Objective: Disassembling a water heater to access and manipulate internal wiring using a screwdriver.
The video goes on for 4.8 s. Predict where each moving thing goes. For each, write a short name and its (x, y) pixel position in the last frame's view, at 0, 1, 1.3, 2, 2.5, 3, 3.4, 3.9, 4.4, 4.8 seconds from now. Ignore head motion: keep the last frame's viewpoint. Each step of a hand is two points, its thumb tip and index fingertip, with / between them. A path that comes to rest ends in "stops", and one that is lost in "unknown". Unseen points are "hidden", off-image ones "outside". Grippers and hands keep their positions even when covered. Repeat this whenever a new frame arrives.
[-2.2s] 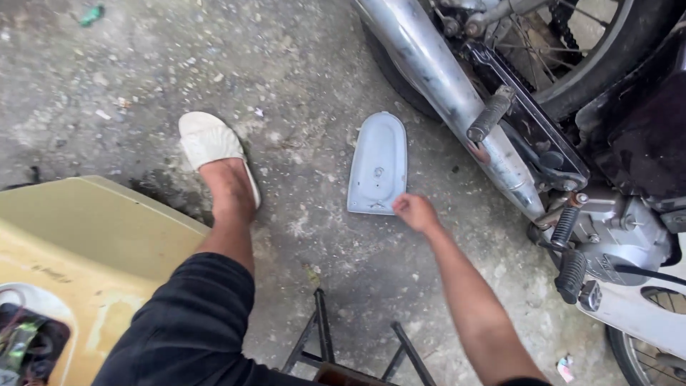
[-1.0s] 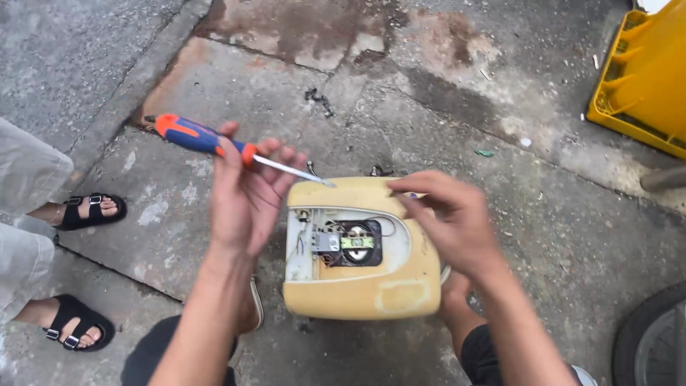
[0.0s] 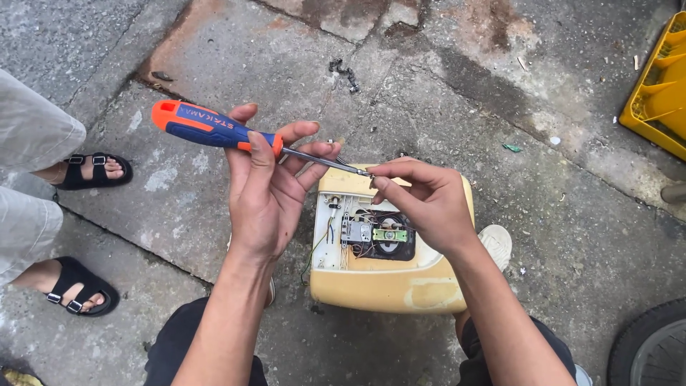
orange and blue screwdriver: (260, 145) (260, 162) (260, 165) (329, 168) (344, 190) (337, 189) (332, 197) hidden hidden hidden
small metal screw: (372, 176) (345, 198) (350, 197) hidden hidden hidden hidden hidden hidden hidden
left hand: (258, 136)/(259, 116) (286, 176)/(282, 167) (290, 185)/(293, 166) (333, 183)/(341, 160) (339, 201)/(344, 191) (332, 198)/(337, 184) (332, 207)/(337, 204) (346, 215)/(339, 181) (346, 213)/(339, 178) (339, 210)/(332, 185)
right hand: (378, 184)/(371, 173) (351, 205)/(344, 195) (353, 203)/(348, 195) (344, 213)/(333, 202) (344, 205)/(345, 202) (348, 200)/(341, 185) (357, 195)/(337, 191) (332, 194)/(345, 192) (336, 193)/(344, 183) (330, 195)/(346, 192)

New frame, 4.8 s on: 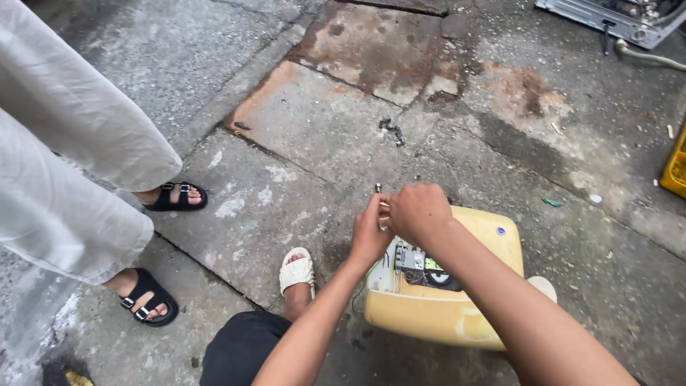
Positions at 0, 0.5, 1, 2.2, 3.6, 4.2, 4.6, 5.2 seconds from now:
left hand: (399, 226)/(394, 205) (405, 227)/(398, 203) (399, 227)/(399, 204) (402, 227)/(401, 207) (397, 227)/(393, 196) (396, 232)/(398, 203) (367, 221)/(366, 190) (365, 213)/(365, 188)
right hand: (393, 212)/(405, 212) (394, 206)/(400, 208) (395, 214)/(400, 209) (392, 210)/(395, 204) (388, 210)/(391, 209) (393, 210)/(395, 205) (388, 209)/(401, 214) (388, 226)/(398, 216)

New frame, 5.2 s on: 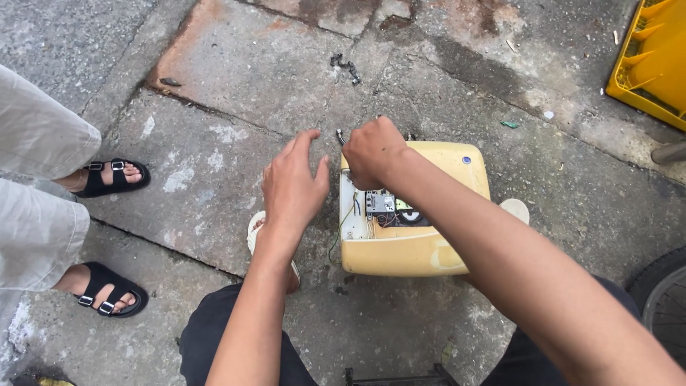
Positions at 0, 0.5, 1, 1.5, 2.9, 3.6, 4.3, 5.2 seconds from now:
orange and blue screwdriver: hidden hidden hidden hidden (512, 152) (353, 155) (352, 148) (352, 148)
green and yellow wire: (342, 222) (342, 222) (342, 222) (342, 222) hidden (358, 291) (352, 197) (359, 231)
left hand: (323, 161)/(318, 133) (322, 160)/(319, 136) (323, 157)/(320, 134) (324, 158)/(321, 137) (358, 193)/(352, 202) (353, 190)/(354, 203) (348, 203)/(355, 218) (360, 263)/(366, 275)
right hand: (352, 172)/(361, 160) (351, 168)/(359, 160) (357, 165)/(356, 164) (347, 162)/(349, 154) (532, 169)/(523, 167) (354, 177)/(367, 156) (353, 173)/(365, 152) (351, 172)/(356, 148)

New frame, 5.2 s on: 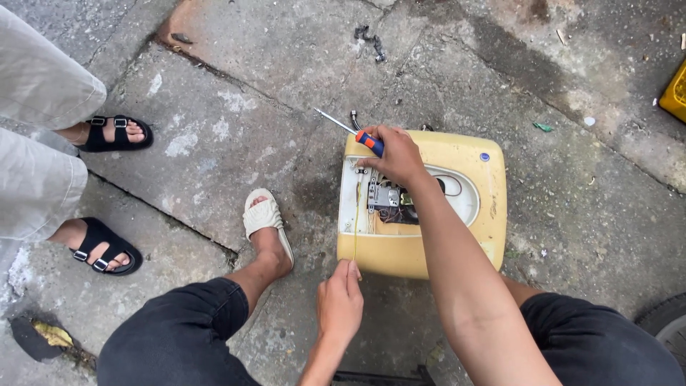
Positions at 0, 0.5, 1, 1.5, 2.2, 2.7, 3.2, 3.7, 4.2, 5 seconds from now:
orange and blue screwdriver: (362, 137) (481, 189) (518, 186) (509, 186) (495, 189) (463, 182) (398, 196) (369, 196) (362, 182) (416, 182)
green and yellow wire: (356, 231) (339, 218) (360, 197) (357, 200) (352, 208) (353, 193) (352, 192) (353, 192) (348, 192) (348, 189)
left hand: (351, 266)/(357, 279) (315, 256)/(308, 250) (362, 214)/(356, 204) (351, 199)/(354, 194) (358, 221)/(352, 219) (359, 203)/(346, 194) (357, 197)/(344, 189) (359, 196)/(348, 191) (356, 196)/(341, 192) (357, 194)/(338, 190)
right hand: (358, 164)/(367, 137) (459, 210)/(485, 213) (504, 205)/(515, 216) (498, 202)/(516, 214) (492, 208)/(509, 216) (464, 205)/(477, 210) (386, 212)/(390, 208) (365, 211)/(372, 213) (366, 197)/(368, 197) (417, 196)/(418, 192)

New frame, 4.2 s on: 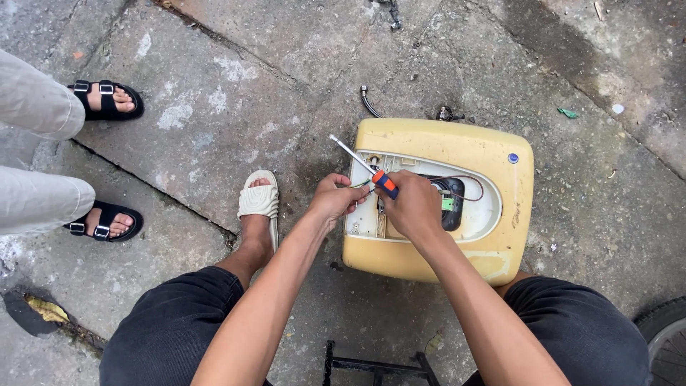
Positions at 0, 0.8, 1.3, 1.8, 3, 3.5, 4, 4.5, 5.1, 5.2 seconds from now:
orange and blue screwdriver: (377, 177) (437, 179) (452, 206) (450, 208) (461, 208) (475, 215) (472, 219) (470, 220) (508, 223) (598, 235)
green and yellow wire: (360, 186) (359, 182) (362, 182) (364, 182) (371, 181) (371, 175) (369, 176) (364, 177) (374, 188) (371, 187)
left hand: (368, 189)/(351, 184) (370, 189)/(348, 182) (371, 186)/(349, 185) (368, 187)/(347, 185) (380, 188)/(360, 183) (379, 185)/(367, 181) (379, 187)/(368, 184) (379, 187)/(359, 180) stops
right hand: (381, 194)/(383, 193) (437, 195)/(438, 189) (448, 215)/(447, 191) (448, 217)/(448, 192) (453, 220)/(454, 193) (465, 225)/(460, 208) (464, 229)/(457, 213) (466, 231)/(458, 215) (492, 230)/(494, 215) (565, 237)/(571, 225)

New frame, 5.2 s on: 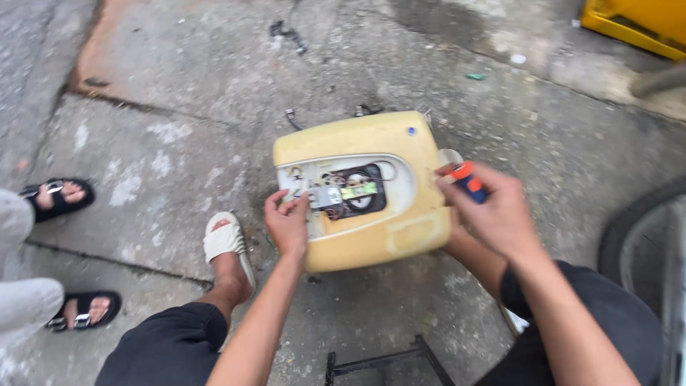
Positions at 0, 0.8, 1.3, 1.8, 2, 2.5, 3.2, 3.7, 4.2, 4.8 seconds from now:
orange and blue screwdriver: (462, 175) (571, 362) (529, 321) (525, 316) (536, 323) (604, 309) (351, 141) (325, 133) (334, 173) (367, 197)
green and yellow wire: (292, 196) hidden hidden hidden hidden hidden hidden (263, 209) stops
small metal screw: hidden hidden hidden hidden hidden hidden (308, 145) (269, 112) (262, 118) (302, 194)
left hand: (306, 197)/(286, 192) (281, 187)/(269, 196) (261, 193)/(260, 202) (260, 188)/(257, 197) (267, 188)/(261, 197) (298, 204)/(274, 201) (306, 143)/(312, 143) (262, 112)/(275, 112) (256, 115)/(268, 115) (303, 195)/(300, 197)
right hand: (439, 186)/(441, 173) (558, 351)/(553, 354) (518, 323)/(521, 325) (521, 320)/(523, 319) (529, 324)/(529, 318) (577, 294)/(580, 292) (308, 150)/(311, 139) (315, 154)/(319, 130) (338, 183)/(323, 163) (373, 207)/(369, 184)

